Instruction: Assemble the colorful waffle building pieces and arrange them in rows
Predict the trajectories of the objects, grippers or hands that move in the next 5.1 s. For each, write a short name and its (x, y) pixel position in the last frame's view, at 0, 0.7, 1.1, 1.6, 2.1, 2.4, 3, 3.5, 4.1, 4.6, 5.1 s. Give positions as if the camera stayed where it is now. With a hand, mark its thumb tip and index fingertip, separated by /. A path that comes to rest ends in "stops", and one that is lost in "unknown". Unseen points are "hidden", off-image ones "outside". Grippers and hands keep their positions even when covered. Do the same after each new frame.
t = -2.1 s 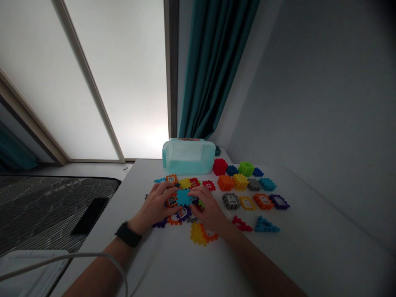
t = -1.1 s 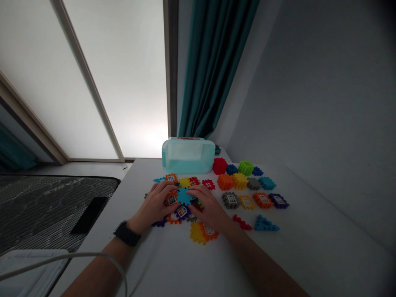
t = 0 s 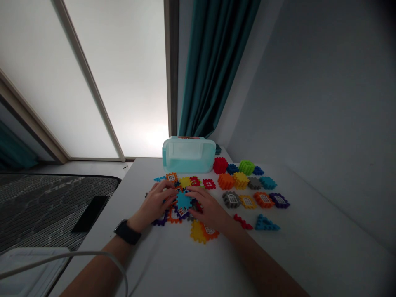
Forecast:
light blue square waffle piece: (184, 200) (185, 197) (185, 195) (188, 198) (188, 199) (188, 198) (186, 197) (185, 198) (186, 198) (200, 194) (245, 190)
left hand: (174, 196)/(177, 195) (180, 206)/(180, 190) (179, 204)/(179, 189) (182, 200)/(181, 202) (182, 197)/(179, 205) (181, 197)/(178, 205) (184, 202)/(183, 198) (182, 208)/(181, 192) (182, 207)/(181, 190) (197, 203)/(195, 187) (242, 200)/(239, 184)
right hand: (191, 209)/(184, 197) (193, 205)/(186, 197) (192, 204)/(187, 194) (194, 198)/(189, 196) (193, 196)/(191, 193) (193, 195)/(191, 193) (195, 198)/(191, 199) (193, 205)/(187, 201) (191, 207)/(186, 199) (206, 203)/(202, 195) (253, 200)/(249, 193)

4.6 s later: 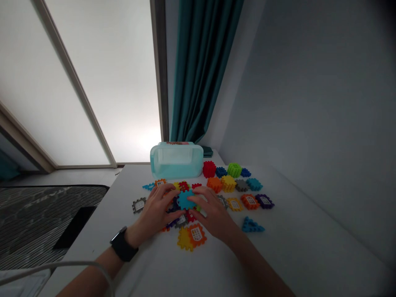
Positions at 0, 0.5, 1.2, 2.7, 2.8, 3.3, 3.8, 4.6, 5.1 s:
light blue square waffle piece: (186, 200) (230, 193) (257, 183) stops
left hand: (183, 210)/(181, 194) (227, 204)/(224, 188) (253, 196)/(254, 194) (253, 198)/(254, 200) (253, 199)/(254, 200) (253, 201)/(254, 202) (254, 201)/(254, 202) (240, 193)/(238, 192) (216, 187)/(215, 186)
right hand: (192, 209)/(187, 201) (237, 203)/(233, 196) (263, 191)/(260, 186) (261, 188)/(258, 183) (261, 188)/(257, 183) (261, 188)/(257, 183) (262, 188)/(258, 183) (250, 192)/(244, 188) (231, 194)/(225, 192)

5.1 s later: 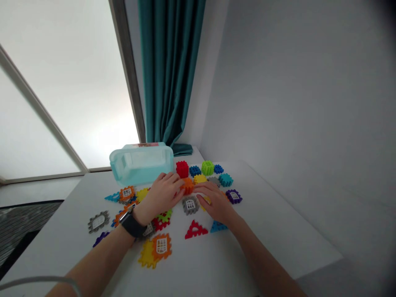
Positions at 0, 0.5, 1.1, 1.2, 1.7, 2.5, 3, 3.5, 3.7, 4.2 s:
orange window waffle piece: (120, 219) (122, 218) (124, 217) (124, 218) (126, 208) (142, 212) (145, 210) (140, 207) (136, 205) (139, 208)
left hand: (182, 190)/(182, 189) (137, 203)/(138, 202) (119, 228)/(124, 212) (119, 228)/(126, 213) (116, 219)/(124, 206) (135, 222)/(137, 211) (134, 222)/(134, 207) (129, 217)/(131, 205) (125, 214)/(126, 202) (127, 217)/(129, 205)
right hand: (198, 196)/(192, 194) (156, 205)/(151, 203) (142, 224)/(133, 220) (143, 225)/(133, 221) (142, 225)/(134, 222) (144, 210)/(146, 200) (144, 211)/(146, 201) (151, 209)/(146, 199) (149, 212)/(140, 203) (148, 212)/(140, 207)

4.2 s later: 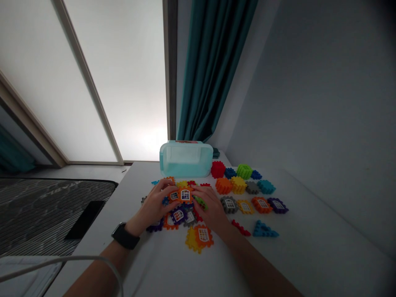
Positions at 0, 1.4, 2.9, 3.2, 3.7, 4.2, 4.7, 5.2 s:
orange window waffle piece: (186, 196) (186, 197) (186, 204) (187, 202) (188, 197) (184, 200) (185, 204) (186, 199)
left hand: (178, 201)/(180, 191) (180, 207)/(181, 192) (177, 203)/(182, 199) (177, 200)/(180, 195) (181, 205)/(180, 199) (175, 199)/(180, 194) (177, 200)/(181, 197) (180, 208)/(182, 194)
right hand: (195, 201)/(190, 194) (195, 203)/(189, 190) (194, 211)/(184, 202) (193, 211)/(186, 202) (193, 207)/(189, 198) (193, 207)/(187, 203) stops

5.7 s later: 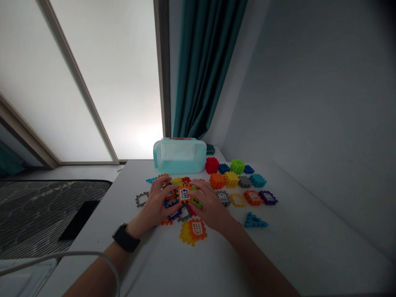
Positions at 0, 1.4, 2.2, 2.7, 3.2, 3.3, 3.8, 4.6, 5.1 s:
orange window waffle piece: (184, 194) (259, 194) (257, 194) (256, 194) stops
left hand: (178, 202)/(178, 189) (253, 201)/(250, 190) (256, 201)/(249, 191) (255, 200)/(248, 192) (254, 201)/(248, 193) (254, 201)/(248, 193) (255, 201)/(248, 192) (243, 194)/(238, 187) (211, 189)/(209, 184)
right hand: (191, 202)/(185, 195) (266, 201)/(261, 193) (265, 202)/(260, 192) (265, 200)/(260, 197) (264, 200)/(258, 198) (264, 200)/(258, 199) (264, 201)/(259, 199) (253, 197)/(248, 196) (228, 190)/(222, 191)

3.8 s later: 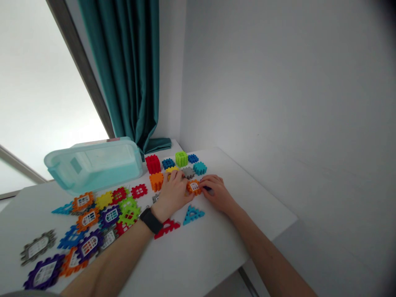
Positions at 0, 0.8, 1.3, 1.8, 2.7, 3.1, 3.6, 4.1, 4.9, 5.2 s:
purple window waffle piece: (90, 245) (90, 245) (90, 245) (90, 245) (90, 245) (91, 243) (86, 237) (94, 231) (96, 228) (96, 224)
left hand: (194, 193)/(188, 185) (178, 191)/(175, 184) (138, 199)/(138, 193) (91, 229)/(100, 223) (81, 239)/(83, 236) (86, 262)/(87, 239) (77, 255)/(84, 234) (76, 247)/(91, 240) (84, 238)/(82, 242) (83, 233)/(82, 241)
right hand: (203, 188)/(198, 189) (189, 191)/(184, 191) (158, 194)/(151, 197) (115, 218)/(109, 219) (95, 251)/(85, 240) (95, 251)/(87, 242) (105, 233)/(84, 231) (102, 224)/(95, 227) (105, 218)/(99, 220) (99, 225)/(98, 215)

